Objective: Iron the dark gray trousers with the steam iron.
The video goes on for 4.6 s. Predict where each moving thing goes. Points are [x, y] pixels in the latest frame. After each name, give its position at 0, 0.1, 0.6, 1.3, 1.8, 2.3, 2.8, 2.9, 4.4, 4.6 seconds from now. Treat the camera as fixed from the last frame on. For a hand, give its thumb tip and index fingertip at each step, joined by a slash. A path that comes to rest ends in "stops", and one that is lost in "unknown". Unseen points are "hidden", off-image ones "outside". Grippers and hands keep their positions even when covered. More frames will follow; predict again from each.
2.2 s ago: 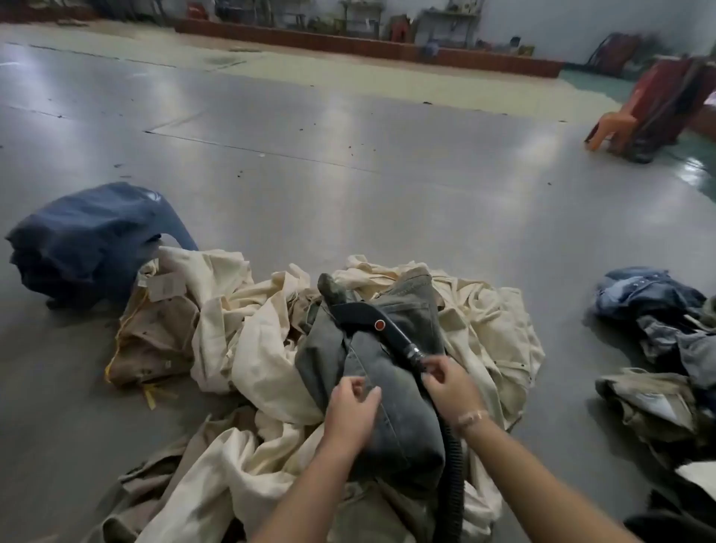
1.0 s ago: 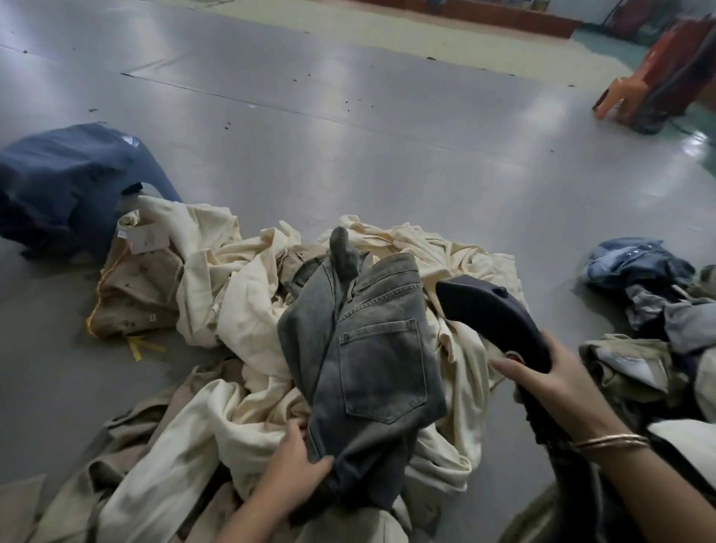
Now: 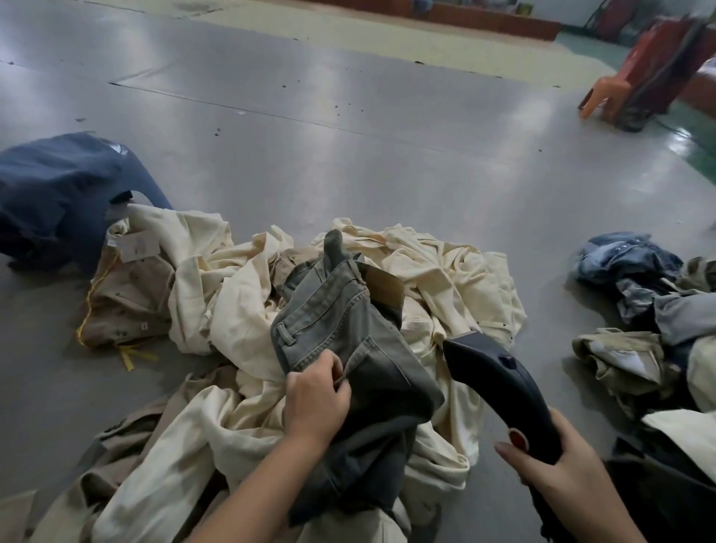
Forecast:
black handheld steam iron with hose: [517, 401] [518, 396] [515, 387] [586, 383] [524, 405] [518, 406] [565, 413] [545, 421] [491, 392] [452, 432]
dark gray trousers: [356, 386] [358, 386] [358, 374] [334, 349] [340, 376] [336, 369] [330, 361] [329, 360] [348, 378] [336, 355]
left hand: [344, 374]/[339, 369] [348, 368]/[354, 352] [327, 334]/[286, 340] [354, 422]/[375, 408] [355, 348]/[343, 322] [346, 293]/[338, 292] [306, 443]/[310, 430] [317, 417]/[304, 424] [350, 366]/[379, 378] [359, 377]/[379, 368]
right hand: [490, 453]/[507, 420] [490, 448]/[507, 416] [482, 440]/[501, 407] [528, 440]/[570, 412] [485, 465]/[509, 423] [482, 465]/[508, 422] [515, 468]/[546, 443] [503, 478]/[531, 448] [454, 453]/[476, 408] [442, 489]/[450, 445]

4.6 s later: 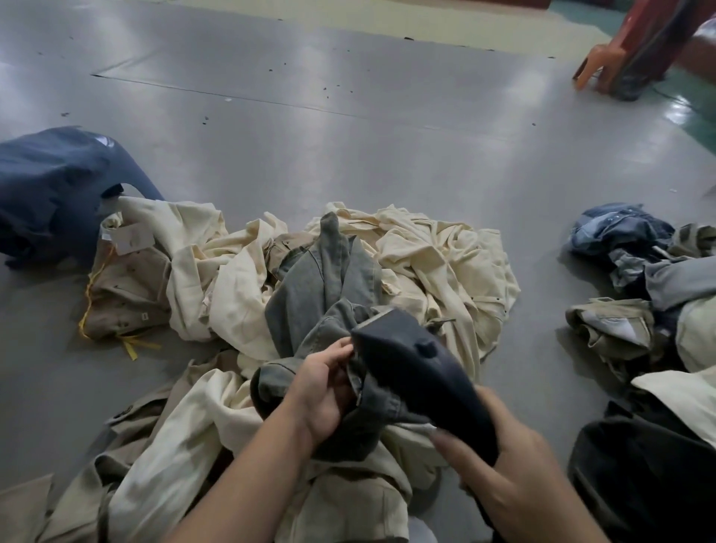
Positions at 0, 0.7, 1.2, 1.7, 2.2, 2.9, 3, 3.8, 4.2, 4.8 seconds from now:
black handheld steam iron with hose: [436, 390] [443, 346] [461, 331] [482, 323] [683, 297] [429, 329] [422, 335] [480, 274] [565, 254] [513, 276]
dark gray trousers: [330, 330] [342, 345] [336, 341] [337, 336] [394, 249] [351, 354] [359, 361] [366, 354] [376, 363] [364, 386]
left hand: [353, 350]/[372, 341] [340, 353]/[358, 343] [401, 386]/[342, 357] [374, 336]/[369, 331] [341, 248]/[351, 235] [378, 341]/[355, 340] [376, 334]/[373, 344] [330, 330]/[331, 313] [353, 303]/[360, 308] [409, 375]/[419, 319]
right hand: [427, 440]/[436, 402] [421, 373]/[434, 369] [430, 370]/[451, 351] [451, 363]/[471, 347] [590, 356]/[629, 319] [403, 386]/[427, 341] [406, 386]/[427, 344] [450, 315]/[471, 300] [519, 297]/[546, 278] [478, 318]/[496, 294]

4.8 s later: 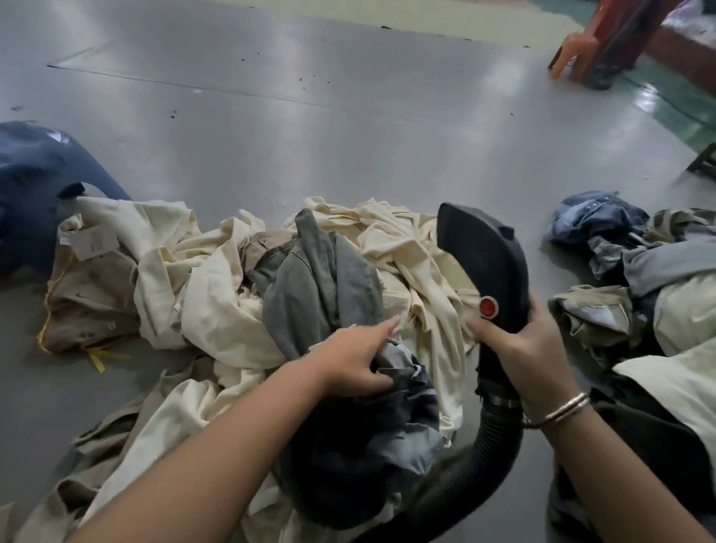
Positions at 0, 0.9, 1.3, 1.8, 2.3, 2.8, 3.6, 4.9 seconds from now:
black handheld steam iron with hose: [498, 272] [504, 372] [437, 404] [456, 372] [462, 337] [425, 322] [346, 297] [376, 307]
dark gray trousers: [347, 392] [338, 400] [341, 403] [340, 397] [332, 393] [331, 387] [304, 344] [342, 397]
left hand: [393, 378]/[403, 318] [317, 351]/[332, 387] [317, 300]/[347, 332] [314, 310]/[334, 336] [290, 321]/[310, 342] [292, 306]/[313, 324] [324, 358]/[271, 332] [320, 358]/[304, 371]
right hand: [462, 317]/[480, 291] [475, 439]/[490, 382] [442, 463]/[427, 409] [445, 434]/[442, 392] [439, 393]/[446, 364] [415, 371]/[422, 352] [320, 350]/[347, 302] [365, 351]/[373, 320]

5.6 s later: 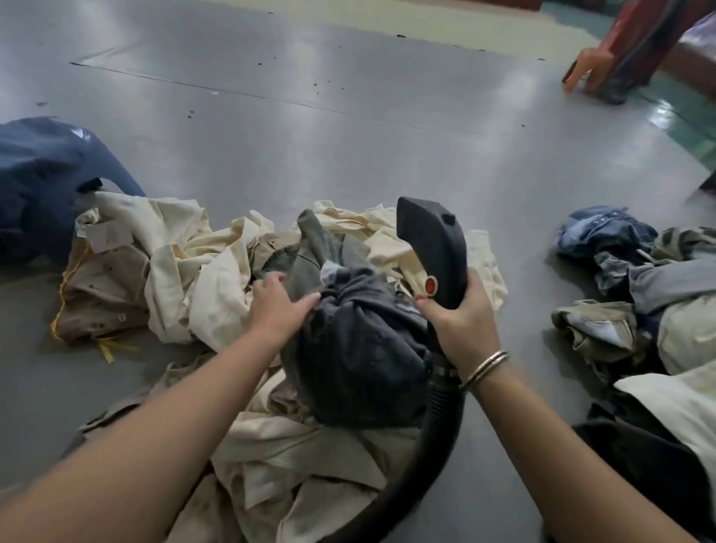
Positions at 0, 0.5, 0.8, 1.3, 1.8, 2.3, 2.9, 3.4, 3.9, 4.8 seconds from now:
black handheld steam iron with hose: [442, 252] [412, 298] [404, 304] [458, 247] [448, 249] [429, 292] [509, 252] [457, 257] [442, 404] [531, 378]
dark gray trousers: [352, 330] [354, 338] [356, 355] [368, 341] [341, 370] [352, 369] [375, 353] [351, 368] [352, 384] [351, 378]
left hand: [319, 290]/[292, 281] [386, 352]/[343, 344] [340, 380]/[334, 338] [321, 316]/[354, 317] [343, 333]/[340, 347] [355, 295]/[327, 288] [338, 324]/[370, 343] [318, 325]/[344, 334] [296, 300]/[313, 304] [300, 302]/[324, 304]
right hand: [416, 294]/[434, 272] [400, 331]/[409, 315] [395, 342]/[405, 316] [437, 300]/[449, 264] [428, 308]/[439, 272] [406, 342]/[418, 311] [468, 309]/[481, 284] [427, 303]/[440, 281] [430, 490]/[430, 422] [489, 463]/[506, 412]

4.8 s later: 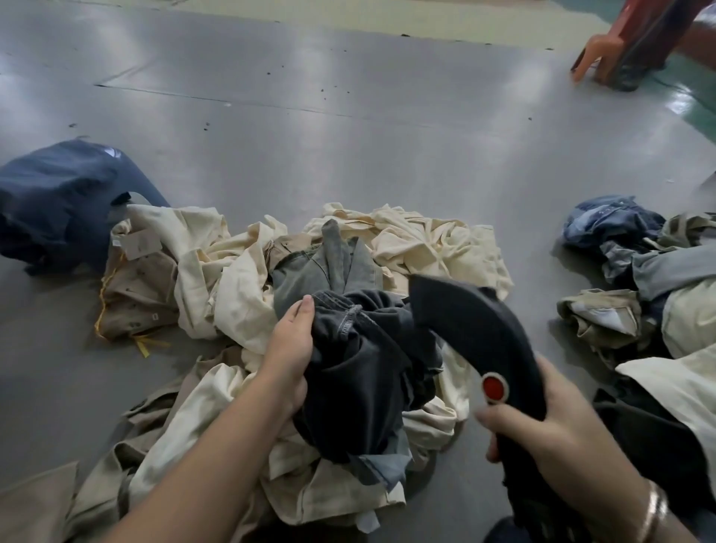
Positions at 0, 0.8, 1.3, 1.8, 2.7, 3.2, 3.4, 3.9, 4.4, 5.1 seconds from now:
black handheld steam iron with hose: [494, 345] [476, 336] [470, 303] [462, 312] [460, 303] [465, 337] [434, 396] [451, 374] [467, 339] [474, 340]
dark gray trousers: [356, 358] [358, 368] [362, 356] [359, 372] [362, 350] [364, 367] [343, 373] [360, 384] [368, 390] [387, 403]
left hand: [310, 294]/[330, 295] [338, 310]/[360, 321] [366, 325]/[382, 326] [346, 375]/[373, 338] [369, 339]/[392, 386] [322, 305]/[333, 312] [329, 304]/[339, 313] [347, 319]/[356, 332] [410, 359]/[425, 350] [381, 359]/[388, 373]
right hand: [461, 413]/[474, 372] [452, 382]/[460, 351] [431, 358]/[449, 321] [433, 366]/[446, 331] [424, 366]/[447, 331] [440, 405]/[449, 351] [433, 468]/[420, 391] [447, 456]/[431, 386] [442, 388]/[456, 355] [458, 389]/[462, 359]

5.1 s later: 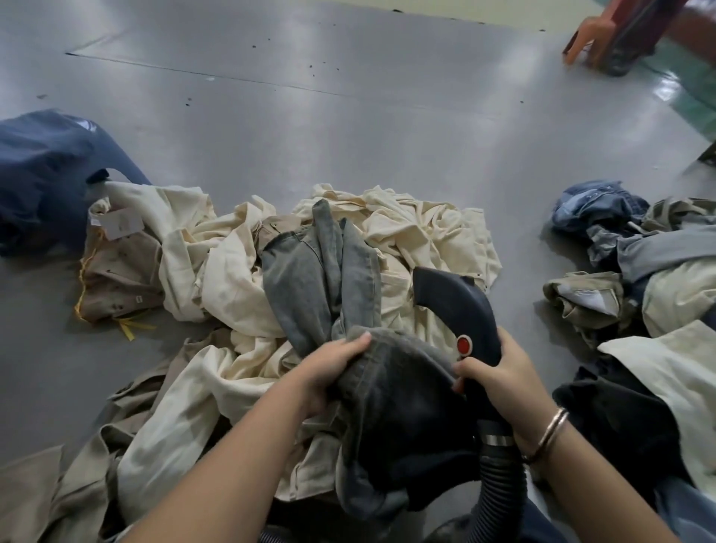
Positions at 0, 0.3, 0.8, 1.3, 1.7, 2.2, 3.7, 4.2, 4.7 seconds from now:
black handheld steam iron with hose: [468, 317] [456, 363] [496, 323] [522, 307] [494, 317] [486, 305] [517, 283] [496, 346] [542, 340]
dark gray trousers: [380, 381] [374, 369] [365, 315] [369, 302] [307, 260] [304, 259] [397, 322] [385, 349] [384, 357]
left hand: [375, 338]/[381, 352] [347, 296]/[379, 311] [363, 348]/[333, 368] [385, 288]/[390, 301] [310, 266]/[301, 284] [305, 288]/[302, 276] [395, 297]/[419, 310] [389, 325]/[418, 329] [332, 306]/[376, 316]
right hand: [451, 365]/[456, 337] [448, 419]/[445, 374] [471, 371]/[482, 349] [494, 358]/[502, 334] [470, 369]/[476, 342] [463, 364]/[467, 333] [480, 339]/[496, 307] [476, 427]/[475, 362] [523, 402]/[526, 359]

